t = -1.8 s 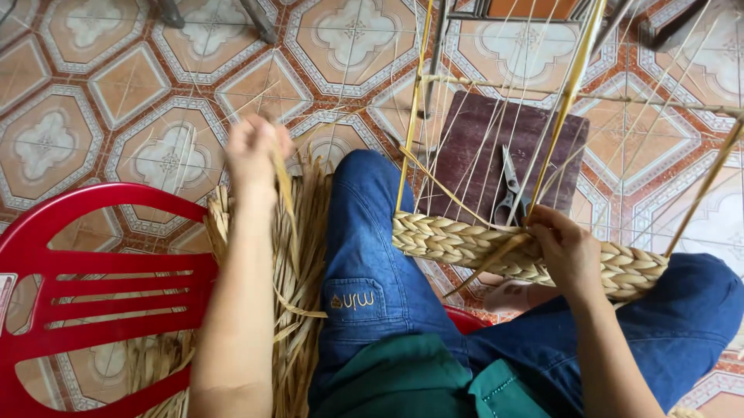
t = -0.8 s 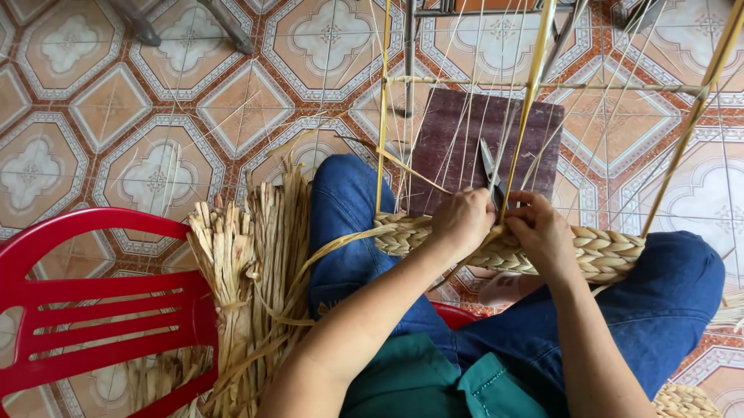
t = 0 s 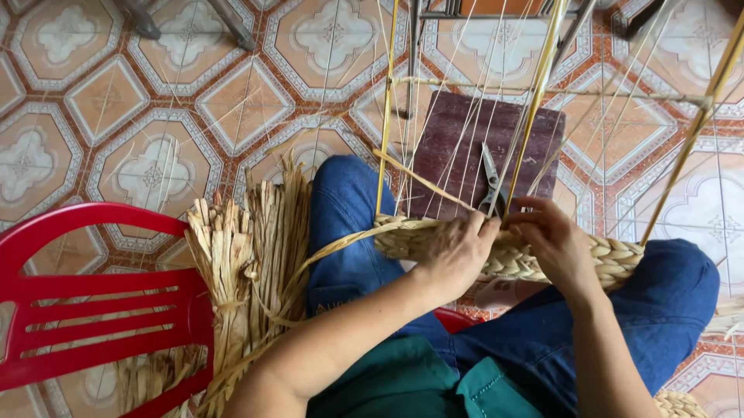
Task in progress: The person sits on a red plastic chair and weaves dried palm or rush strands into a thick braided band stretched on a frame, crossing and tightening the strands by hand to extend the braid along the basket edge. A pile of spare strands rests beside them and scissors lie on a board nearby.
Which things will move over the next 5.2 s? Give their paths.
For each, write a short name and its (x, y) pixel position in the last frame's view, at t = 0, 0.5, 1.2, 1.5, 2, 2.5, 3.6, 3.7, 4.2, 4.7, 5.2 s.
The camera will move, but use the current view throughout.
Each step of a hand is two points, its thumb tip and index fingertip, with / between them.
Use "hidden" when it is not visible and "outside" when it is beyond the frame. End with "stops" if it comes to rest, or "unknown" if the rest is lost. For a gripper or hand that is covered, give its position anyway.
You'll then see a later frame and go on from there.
long dried palm strand: (343, 242) (346, 240) (342, 246) (342, 247) (384, 167) (392, 104) (443, 231) (439, 230) (438, 172) (383, 196) (402, 232)
left hand: (474, 245)/(489, 212) (485, 220)/(477, 215) (455, 218)/(454, 209) (452, 229)/(466, 210) (467, 207)/(474, 206) (457, 173)/(472, 151) (431, 235)/(431, 223) (418, 233)/(414, 231) (454, 226)/(438, 229) (458, 223)/(462, 207) (368, 233)/(359, 236)
right hand: (527, 221)/(524, 200) (498, 219)/(497, 211) (493, 217)/(494, 210) (505, 211)/(504, 202) (482, 215)/(487, 207) (475, 216)/(477, 213) (458, 235)/(455, 214) (456, 234)/(452, 216) (464, 216)/(469, 205) (464, 217)/(467, 206) (459, 211)/(464, 208)

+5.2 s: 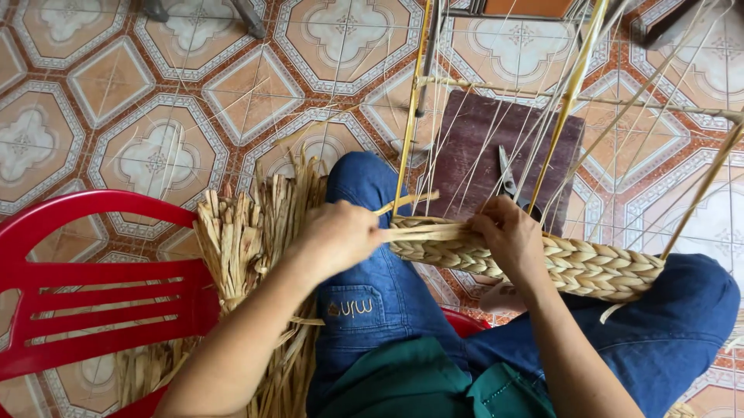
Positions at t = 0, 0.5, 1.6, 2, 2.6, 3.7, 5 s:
long dried palm strand: (418, 233) (362, 222) (429, 146) (370, 192) (357, 183) (359, 169) (351, 257)
left hand: (385, 233)/(375, 235) (441, 243)/(443, 226) (434, 161)/(457, 165) (404, 214)/(399, 216) (448, 213)/(429, 209) (413, 261)/(397, 242) (163, 157)/(174, 159)
right hand: (478, 216)/(483, 213) (494, 209)/(492, 206) (469, 217)/(472, 213) (465, 213)/(466, 209) (452, 217)/(455, 210) (459, 213)/(460, 207) (460, 212)/(460, 205)

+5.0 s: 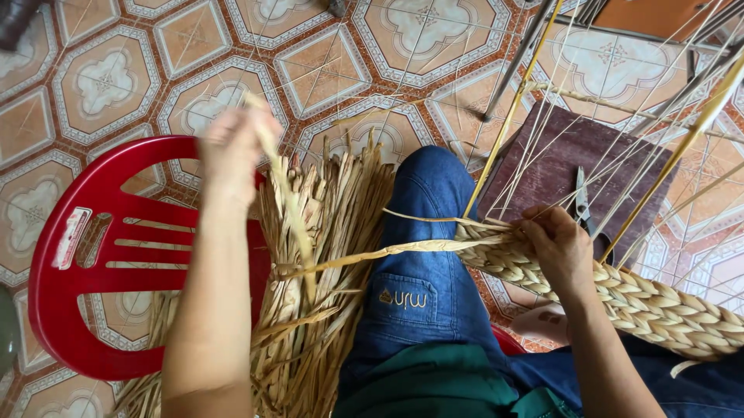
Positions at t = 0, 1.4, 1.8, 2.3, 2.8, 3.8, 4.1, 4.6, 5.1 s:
long dried palm strand: (401, 247) hidden (369, 242) (435, 159) (439, 134) hidden hidden hidden hidden
long dried palm strand: (291, 209) (384, 226) (376, 225) (389, 213) (382, 221) (383, 176) (472, 154) (433, 135) (313, 111)
left hand: (256, 113)/(265, 117) (504, 227)/(500, 230) (472, 233)/(480, 225) (499, 228)/(485, 234) (479, 144)/(496, 116) (474, 215)/(473, 199) (495, 200)/(496, 205) (439, 156)/(461, 169) (471, 209)/(469, 183)
right hand: (526, 224)/(526, 217) (526, 243)/(531, 241) (547, 212)/(551, 216) (515, 221)/(516, 220) (506, 215)/(506, 211) (488, 226)/(489, 212) (504, 217)/(507, 209) (488, 209)/(486, 203) (495, 214)/(496, 204)

